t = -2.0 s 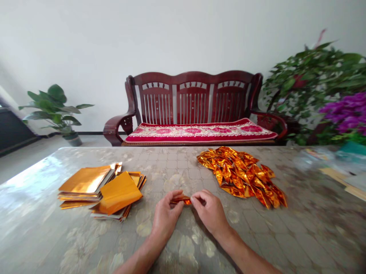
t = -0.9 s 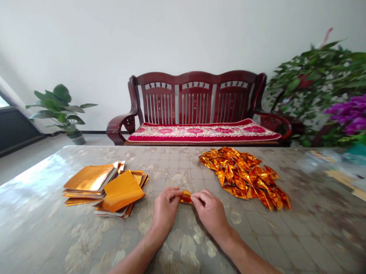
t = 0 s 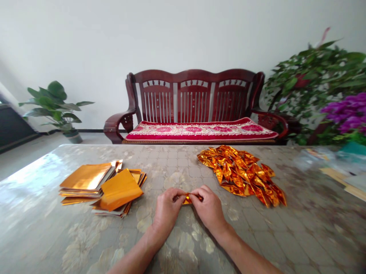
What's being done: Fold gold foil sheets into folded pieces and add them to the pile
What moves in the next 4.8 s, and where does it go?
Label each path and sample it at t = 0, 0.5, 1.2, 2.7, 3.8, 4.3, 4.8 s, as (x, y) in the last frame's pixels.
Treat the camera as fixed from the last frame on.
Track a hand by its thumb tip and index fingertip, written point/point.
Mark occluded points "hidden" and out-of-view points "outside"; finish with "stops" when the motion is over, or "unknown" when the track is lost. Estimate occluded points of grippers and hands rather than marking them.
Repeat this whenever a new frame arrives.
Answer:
folded gold foil piece: (187, 199) (188, 201) (187, 200) (187, 191) (187, 196) stops
left hand: (183, 196)/(187, 197) (184, 196)/(188, 198) (184, 197)/(186, 197) (177, 187)/(177, 187) (178, 195)/(183, 196) (184, 199)/(189, 200) (183, 197)/(187, 198)
right hand: (193, 194)/(190, 198) (192, 194)/(191, 200) (193, 198)/(189, 198) (196, 193)/(189, 189) (198, 196)/(191, 197) (196, 199)/(187, 202) (192, 201)/(186, 202)

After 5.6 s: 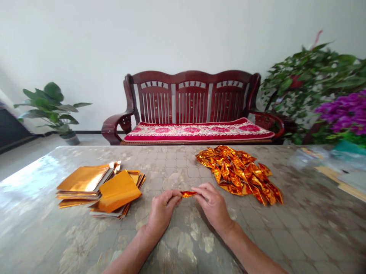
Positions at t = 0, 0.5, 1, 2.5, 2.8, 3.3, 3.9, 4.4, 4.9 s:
folded gold foil piece: (187, 194) (186, 197) (186, 198) (186, 200) (186, 202) (186, 203) (185, 199) stops
right hand: (195, 193)/(190, 189) (194, 197)/(190, 199) (192, 200)/(187, 200) (191, 200)/(187, 202) (190, 201)/(187, 203) (190, 201)/(187, 204) (189, 199)/(186, 199) (192, 199)/(185, 199) (193, 195)/(188, 197)

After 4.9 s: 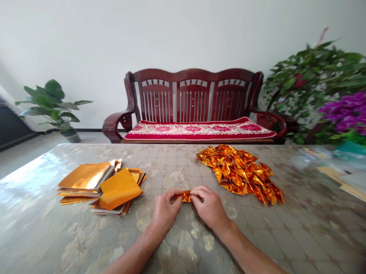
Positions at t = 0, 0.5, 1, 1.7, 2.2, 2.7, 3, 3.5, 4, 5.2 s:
folded gold foil piece: (186, 196) (186, 196) (185, 195) (184, 192) (184, 192) (183, 191) (183, 191) (182, 195) (180, 193) (180, 186)
left hand: (180, 197)/(186, 194) (178, 198)/(185, 193) (181, 198)/(186, 191) (182, 201)/(180, 185) (184, 196)/(180, 191) (183, 192)/(179, 187) (187, 195)/(180, 186) (186, 196)/(183, 190) (185, 195)/(177, 185) (179, 190)/(176, 182)
right hand: (194, 194)/(188, 196) (194, 195)/(186, 194) (196, 196)/(186, 192) (197, 196)/(189, 186) (194, 193)/(187, 189) (194, 191)/(189, 185) (194, 194)/(189, 183) (195, 198)/(188, 190) (195, 201)/(188, 186) (194, 199)/(190, 188)

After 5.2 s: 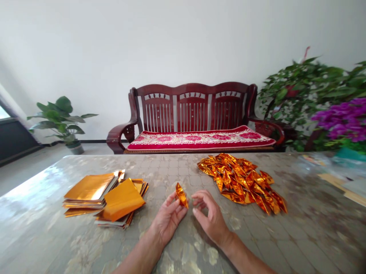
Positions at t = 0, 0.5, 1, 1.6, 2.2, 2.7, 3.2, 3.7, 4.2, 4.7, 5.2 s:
folded gold foil piece: (182, 196) (182, 195) (182, 201) (185, 204) (187, 208) (186, 208) (186, 209) (188, 213) (188, 213) (189, 214) (189, 217)
left hand: (181, 200)/(177, 192) (184, 201)/(178, 193) (173, 192)/(177, 189) (178, 204)/(180, 203) (182, 211)/(185, 212) (182, 211)/(185, 211) (183, 213)/(187, 214) (186, 216)/(188, 221) (186, 215)/(189, 221) (187, 214)/(189, 221) (188, 217)/(189, 225)
right hand: (196, 209)/(192, 198) (190, 206)/(188, 205) (194, 204)/(193, 207) (197, 207)/(194, 211) (195, 210)/(189, 211) (194, 210)/(189, 210) (193, 212)/(187, 211) (192, 214)/(187, 216) (193, 214)/(188, 217) (192, 214)/(188, 217) (193, 219)/(187, 223)

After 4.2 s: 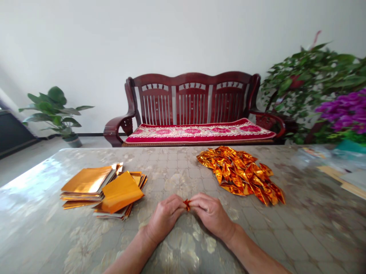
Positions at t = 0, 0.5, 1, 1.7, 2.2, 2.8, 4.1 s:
folded gold foil piece: (187, 205) (188, 206) (188, 209) (186, 198) (185, 194) (185, 195) (188, 197)
left hand: (185, 206)/(187, 212) (186, 206)/(187, 212) (187, 209)/(188, 216) (179, 199)/(183, 202) (177, 199)/(181, 200) (177, 199)/(177, 199) (180, 198)/(184, 201)
right hand: (191, 206)/(187, 209) (191, 205)/(187, 209) (191, 210)/(186, 215) (194, 200)/(189, 202) (195, 196)/(190, 197) (195, 194)/(191, 197) (197, 197)/(194, 200)

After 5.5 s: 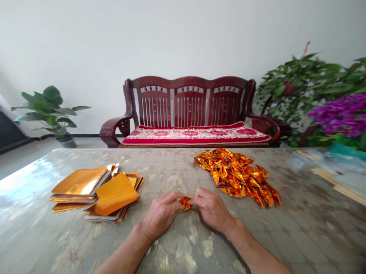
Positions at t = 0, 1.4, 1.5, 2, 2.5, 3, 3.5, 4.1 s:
folded gold foil piece: (185, 203) (185, 201) (184, 202) (184, 199) (185, 200) (184, 201) (183, 196) (184, 195)
left hand: (180, 206)/(186, 210) (176, 202)/(178, 206) (176, 202)/(179, 203) (175, 200)/(176, 190) (175, 202)/(180, 199) (176, 201)/(177, 208) (173, 197)/(177, 200) (172, 196)/(176, 187)
right hand: (195, 200)/(185, 203) (196, 200)/(187, 194) (197, 200)/(188, 191) (196, 197)/(191, 194) (197, 197)/(191, 194) (198, 197)/(191, 194) (200, 200)/(191, 190) (197, 196)/(194, 199)

